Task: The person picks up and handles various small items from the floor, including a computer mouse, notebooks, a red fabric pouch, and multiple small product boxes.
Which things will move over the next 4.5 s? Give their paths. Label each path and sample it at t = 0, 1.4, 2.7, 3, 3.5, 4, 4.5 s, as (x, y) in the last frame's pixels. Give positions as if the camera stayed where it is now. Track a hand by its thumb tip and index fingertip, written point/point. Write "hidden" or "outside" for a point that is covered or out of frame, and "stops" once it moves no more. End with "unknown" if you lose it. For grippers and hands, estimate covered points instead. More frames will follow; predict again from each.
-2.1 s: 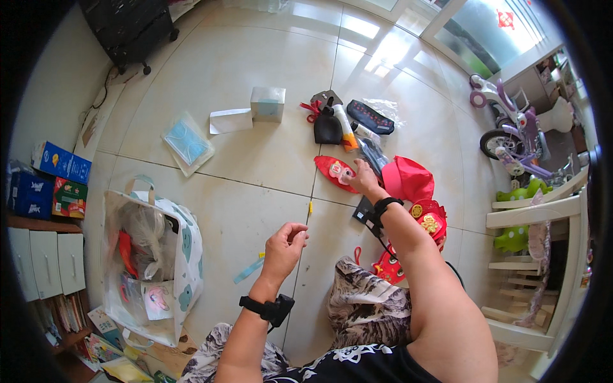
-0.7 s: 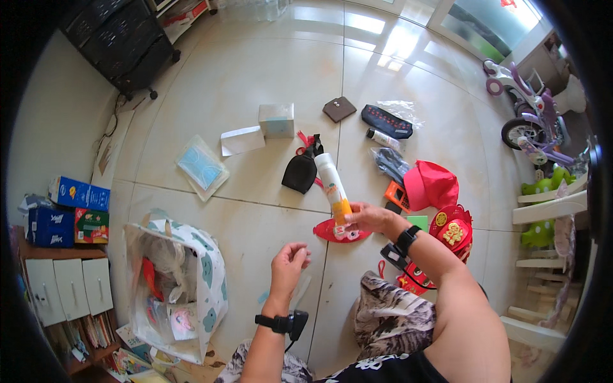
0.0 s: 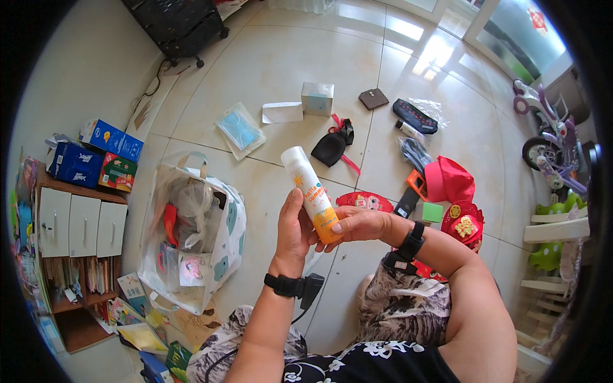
white and orange spray can: (312, 195) (304, 198) (308, 201) (311, 202) (300, 194) (285, 197) (286, 199)
left hand: (290, 185)/(313, 183) (277, 183)/(303, 176) (281, 184)/(308, 180) (287, 186)/(308, 184) (285, 183)/(299, 176) (254, 183)/(279, 165) (252, 188)/(286, 166)
right hand: (333, 223)/(310, 226) (326, 240)/(300, 227) (330, 244)/(302, 233) (336, 244)/(303, 238) (312, 243)/(311, 214) (309, 226)/(309, 211) (306, 246)/(309, 216)

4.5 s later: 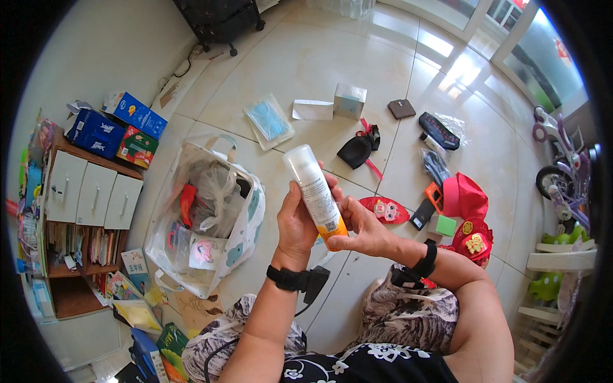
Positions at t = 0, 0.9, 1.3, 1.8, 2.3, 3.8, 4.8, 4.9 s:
white and orange spray can: (316, 192) (318, 197) (295, 206) (191, 221) (205, 219) (231, 245) (218, 245) (218, 245)
left hand: (286, 177)/(320, 161) (287, 178)/(324, 166) (280, 185)/(296, 177) (184, 196)/(194, 195) (175, 199)/(203, 191) (189, 189)/(214, 190) (177, 187)/(201, 194) (177, 186)/(201, 194)
right hand: (329, 241)/(333, 213) (327, 248)/(334, 214) (304, 254)/(295, 216) (214, 274)/(203, 232) (214, 264)/(207, 230) (225, 226)/(215, 243) (213, 258)/(210, 230) (213, 258)/(210, 230)

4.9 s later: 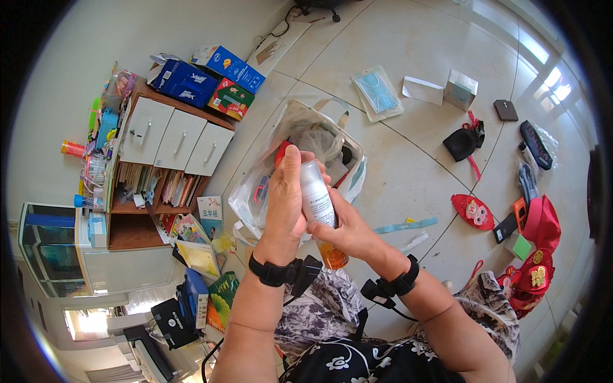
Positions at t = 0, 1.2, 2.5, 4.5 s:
left hand: (288, 143)/(311, 155) (283, 145)/(308, 156) (271, 144)/(305, 153) unknown
right hand: (311, 223)/(311, 193) (307, 225)/(315, 197) (301, 230)/(321, 194) (304, 227)/(325, 192)

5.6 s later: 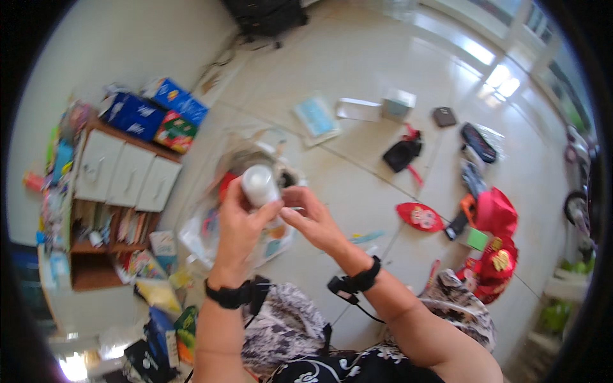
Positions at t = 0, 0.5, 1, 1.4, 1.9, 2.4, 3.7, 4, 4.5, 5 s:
white and orange spray can: (262, 191) (299, 149) (360, 151) (275, 158) (266, 180) stops
black eye mask with strap: (401, 154) (401, 154) (401, 154) (401, 154) (401, 154) (401, 154) (401, 154) (428, 139) (443, 122) (429, 182)
left hand: (264, 204)/(244, 178) (301, 217)/(270, 169) (304, 222)/(288, 186) (326, 259)/(320, 244) (318, 249)/(320, 238) (316, 236)/(318, 224) (371, 249)/(371, 208) (365, 244)/(362, 207) (355, 217)/(340, 184) (359, 204)/(356, 202)
right hand: (276, 212)/(275, 187) (304, 138)/(320, 109) (372, 134)/(379, 124) (290, 142)/(289, 116) (272, 183)/(263, 167) (293, 179)/(279, 163) (387, 170)/(387, 150) (386, 176)/(382, 163) (392, 176)/(381, 170) (378, 182)/(370, 180)

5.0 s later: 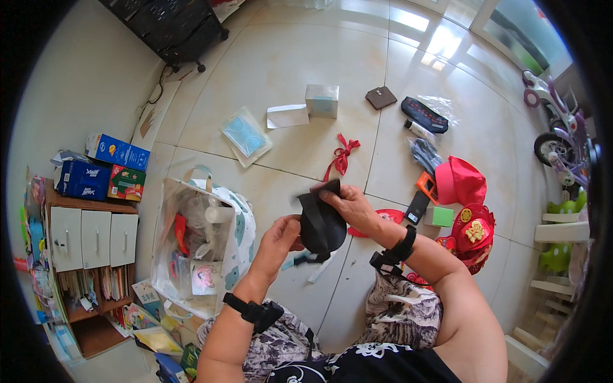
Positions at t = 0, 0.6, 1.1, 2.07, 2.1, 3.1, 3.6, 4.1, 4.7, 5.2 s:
black eye mask with strap: (322, 222) (321, 230) (185, 240) hidden hidden hidden hidden hidden hidden hidden
red ribbon bow: (342, 154) (342, 154) (342, 154) (325, 179) (326, 184) (262, 217) (221, 238) stops
silver box with light blue label: (322, 101) (322, 101) (322, 101) (322, 101) (322, 101) (322, 101) (322, 101) (314, 107) (332, 201) (339, 234)
left hand: (302, 222)/(303, 217) (292, 235)/(305, 223) (195, 220)/(192, 202) (237, 230)/(233, 220) (241, 230)/(237, 220) (243, 232)/(238, 206) (328, 186)/(322, 164) (311, 211)/(310, 205) (321, 222)/(321, 209) (281, 235)/(309, 229)
right hand: (322, 192)/(314, 191) (317, 211)/(307, 198) (312, 208)/(298, 204) (335, 193)/(332, 186) (334, 196)/(331, 190) (289, 212)/(289, 211) (333, 145)/(338, 137) (331, 126)/(328, 103) (361, 226)/(357, 189) (348, 245)/(340, 215)

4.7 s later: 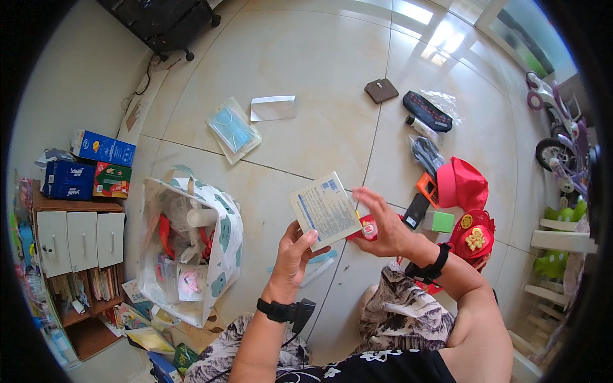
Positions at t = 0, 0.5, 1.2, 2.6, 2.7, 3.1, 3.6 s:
silver box with light blue label: (325, 210) (352, 276) (346, 285) (351, 241) (338, 253) (291, 273) (281, 270)
left hand: (312, 229)/(313, 213) (268, 246)/(300, 236) (300, 262)/(274, 241) (298, 247)/(288, 227) (288, 245)/(273, 222) (248, 263)/(236, 236) (239, 263)/(226, 235)
right hand: (356, 232)/(353, 192) (341, 256)/(334, 226) (351, 230)/(335, 209) (347, 223)/(343, 196) (343, 227)/(340, 207) (320, 262)/(302, 241) (309, 268)/(296, 243)

